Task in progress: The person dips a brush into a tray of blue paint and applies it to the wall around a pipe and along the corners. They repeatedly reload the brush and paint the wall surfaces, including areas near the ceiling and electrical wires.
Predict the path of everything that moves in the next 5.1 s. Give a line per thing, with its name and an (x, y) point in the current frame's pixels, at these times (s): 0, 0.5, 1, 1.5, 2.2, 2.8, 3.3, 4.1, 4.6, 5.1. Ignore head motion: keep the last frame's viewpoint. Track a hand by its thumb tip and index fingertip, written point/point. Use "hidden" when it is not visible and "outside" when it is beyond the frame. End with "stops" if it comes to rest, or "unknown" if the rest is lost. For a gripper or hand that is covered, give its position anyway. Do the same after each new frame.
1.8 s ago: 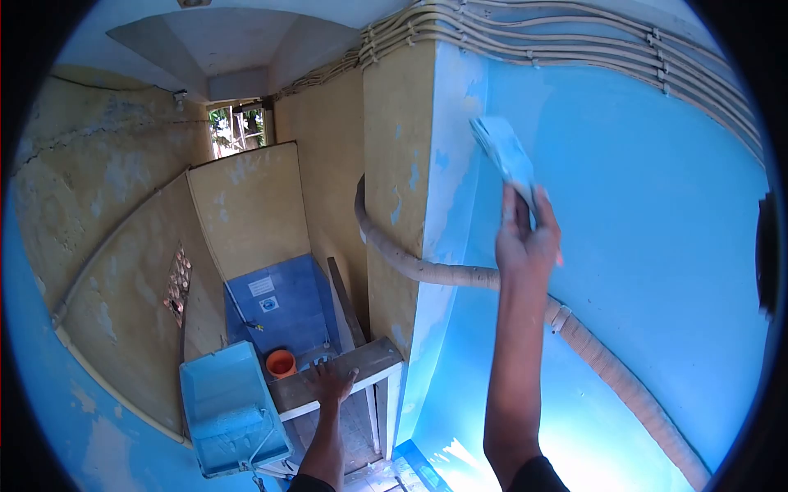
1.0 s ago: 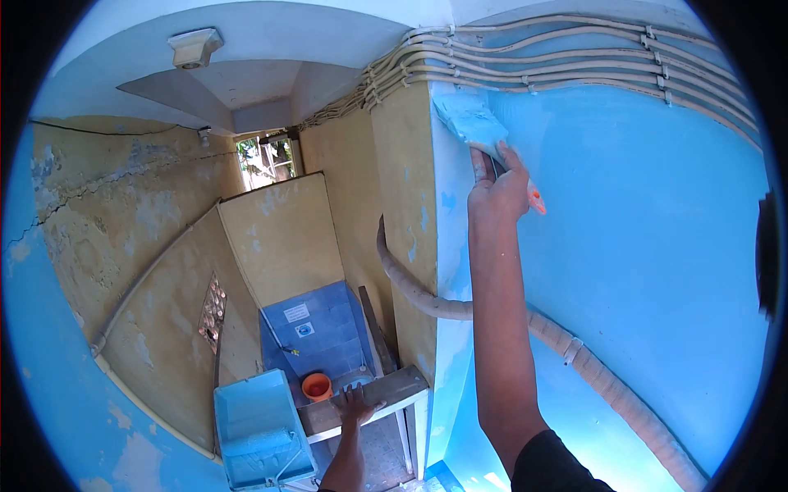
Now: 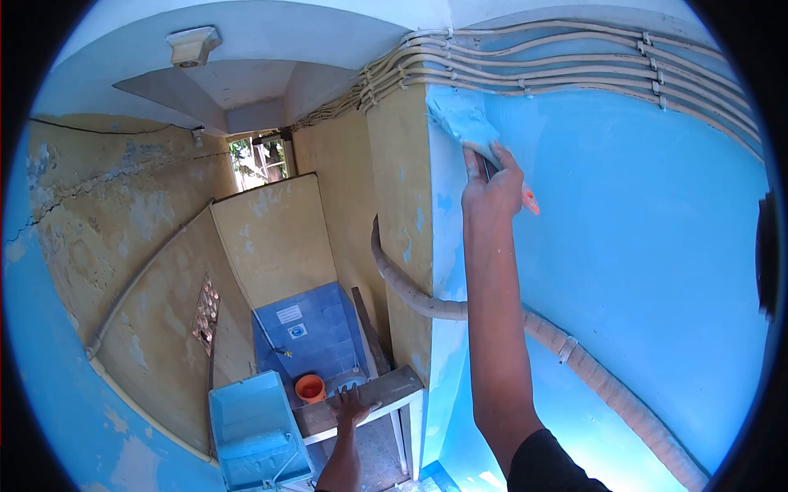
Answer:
wide paintbrush with orange-tipped handle: (479, 145) (473, 137) (476, 172) (521, 153) (465, 141) (472, 113) (459, 113) (540, 141) (530, 137) (517, 126)
right hand: (495, 147)/(496, 148) (491, 140)/(486, 143) (493, 173)/(492, 172) (513, 168)/(521, 161) (451, 170)/(452, 150) (456, 143)/(459, 129) (460, 127)/(459, 116) (525, 143)/(525, 138) (522, 137)/(526, 133) (512, 126)/(519, 119)

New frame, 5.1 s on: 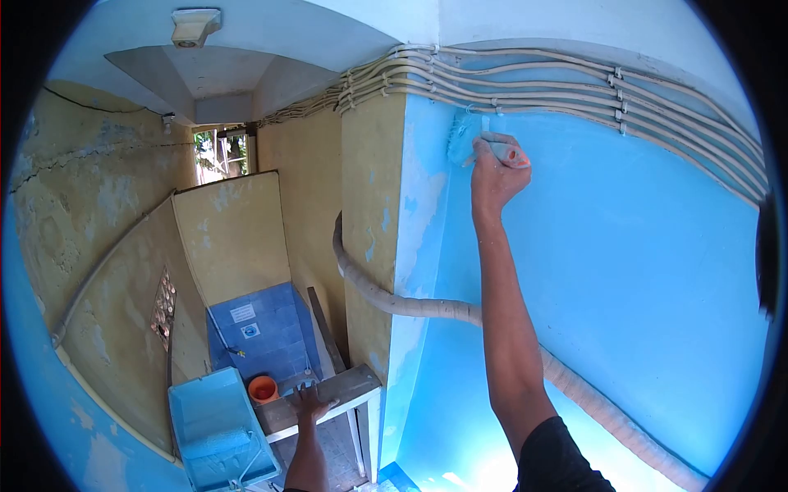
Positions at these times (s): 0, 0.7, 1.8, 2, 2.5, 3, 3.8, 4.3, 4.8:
wide paintbrush with orange-tipped handle: (486, 140) (445, 182) (450, 179) (461, 175) (459, 273) (436, 280) (454, 281) (447, 207) (441, 291)
right hand: (482, 140)/(489, 134) (450, 197)/(446, 192) (457, 196)/(454, 185) (468, 194)/(468, 184) (460, 271)/(467, 269) (439, 267)/(443, 270) (468, 276)/(465, 273) (460, 202)/(456, 206) (456, 280)/(454, 283)

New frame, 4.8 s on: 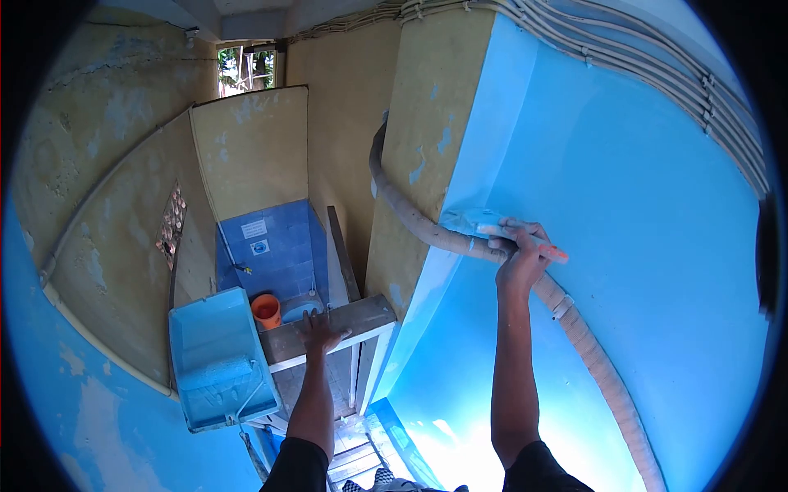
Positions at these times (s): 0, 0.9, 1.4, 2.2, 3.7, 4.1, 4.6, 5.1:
wide paintbrush with orange-tipped handle: (496, 231) (541, 117) (518, 188) (547, 78) (539, 118) (501, 231) (532, 198) (513, 181)
right hand: (515, 222)/(512, 225) (561, 113)/(561, 121) (543, 182)/(542, 190) (565, 91)/(566, 94) (551, 127)/(550, 125) (512, 219)/(511, 223) (545, 186)/(540, 195) (526, 170)/(519, 180)

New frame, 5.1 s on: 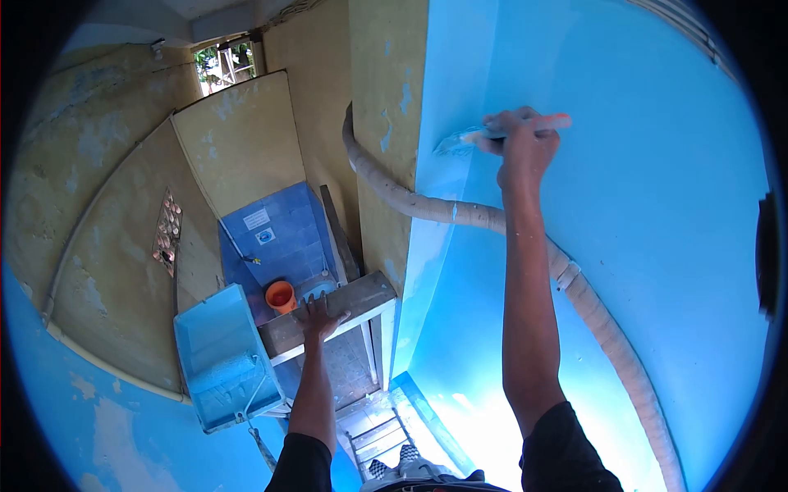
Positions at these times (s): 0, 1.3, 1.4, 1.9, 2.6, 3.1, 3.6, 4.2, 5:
wide paintbrush with orange-tipped handle: (490, 133) (526, 145) (529, 210) (445, 348) (440, 240) (443, 245) (440, 244) (439, 287) (456, 232)
right hand: (504, 117)/(497, 130) (538, 150)/(532, 151) (545, 221)/(538, 219) (432, 360)/(437, 353) (427, 257)/(426, 252) (430, 259)/(431, 256) (430, 264)/(431, 256) (427, 300)/(430, 294) (467, 251)/(473, 255)

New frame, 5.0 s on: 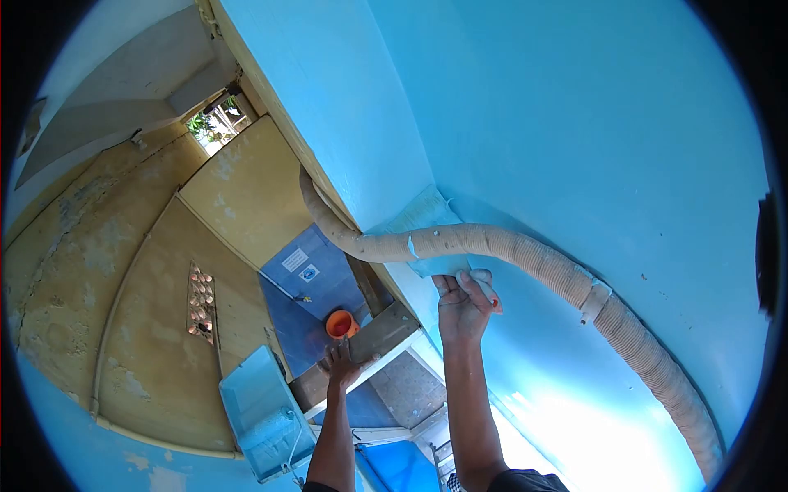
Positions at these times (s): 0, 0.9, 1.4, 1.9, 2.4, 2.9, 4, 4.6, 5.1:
wide paintbrush with orange-tipped handle: (443, 258) (469, 343) (449, 309) (447, 281) (460, 335) (464, 348) (460, 317) (457, 318) (466, 372)
left hand: (377, 359)/(342, 338) (377, 356)/(343, 335) (378, 358)/(343, 336) (377, 358)/(342, 336) (378, 357)/(342, 335) (378, 358)/(343, 336) (379, 356)/(341, 340) (442, 469)/(426, 455) outside/(426, 490)
right hand: (463, 279)/(474, 281) (470, 345)/(476, 343) (460, 325)/(465, 321) (461, 301)/(468, 295) (466, 341)/(471, 338) (469, 352)/(475, 348) (470, 329)/(478, 321) (466, 328)/(475, 320) (472, 372)/(476, 365)

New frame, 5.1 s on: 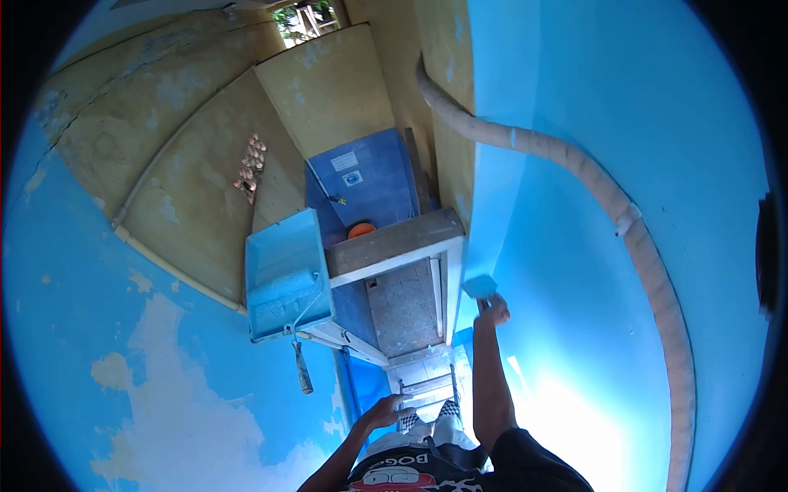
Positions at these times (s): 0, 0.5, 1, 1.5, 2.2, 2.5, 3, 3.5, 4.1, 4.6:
wide paintbrush with orange-tipped handle: (485, 294) (306, 244) (281, 247) (285, 233) (482, 286) (499, 250) (500, 267) (493, 286) (487, 258) (507, 223)
left hand: (414, 412)/(409, 397) (381, 416)/(374, 404) (371, 459)/(367, 452) (364, 460)/(362, 457) (407, 372)/(399, 353) (416, 276)/(404, 250) (400, 258)/(398, 236) stops
right hand: (490, 295)/(495, 292) (317, 248)/(311, 243) (286, 245)/(279, 249) (291, 232)/(289, 225) (490, 301)/(495, 293) (504, 263)/(511, 254) (504, 276)/(511, 272) (497, 287)/(504, 286) (493, 268)/(499, 266) (512, 238)/(519, 235)

